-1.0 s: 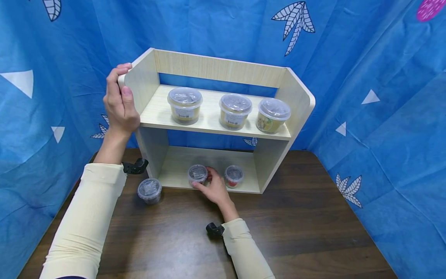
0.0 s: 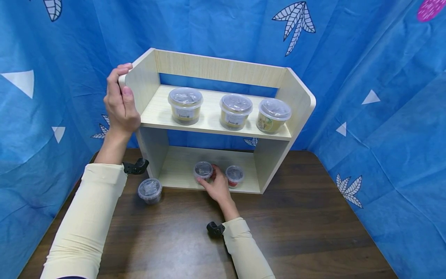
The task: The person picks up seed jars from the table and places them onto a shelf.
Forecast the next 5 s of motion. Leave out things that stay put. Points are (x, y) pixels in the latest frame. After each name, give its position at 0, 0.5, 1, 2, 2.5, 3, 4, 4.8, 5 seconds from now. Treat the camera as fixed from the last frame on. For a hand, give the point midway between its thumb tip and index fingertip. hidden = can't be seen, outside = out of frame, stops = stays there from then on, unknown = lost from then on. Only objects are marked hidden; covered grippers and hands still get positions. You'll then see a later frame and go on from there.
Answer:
right hand: (203, 173) (204, 173) (201, 169) (185, 172) (170, 183) (162, 189) (158, 191) (154, 192) (153, 192)

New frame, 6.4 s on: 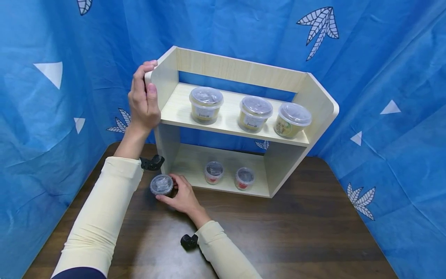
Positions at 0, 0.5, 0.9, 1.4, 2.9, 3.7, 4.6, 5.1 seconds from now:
small clear jar of dark seeds: (162, 187) (162, 187) (162, 186) (164, 187) (176, 183) (179, 177) (182, 172) (183, 170)
right hand: (160, 187) (161, 187) (160, 187) (162, 188) (174, 184) (179, 178) (181, 172) (182, 170)

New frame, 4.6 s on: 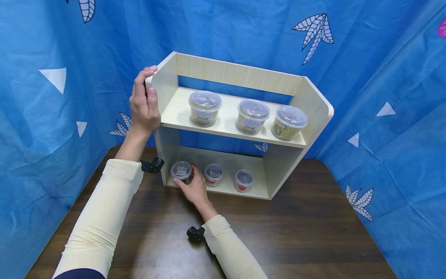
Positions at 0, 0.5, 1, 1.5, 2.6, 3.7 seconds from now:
right hand: (181, 173) (182, 171) (182, 171) (183, 172) (185, 173) (190, 188)

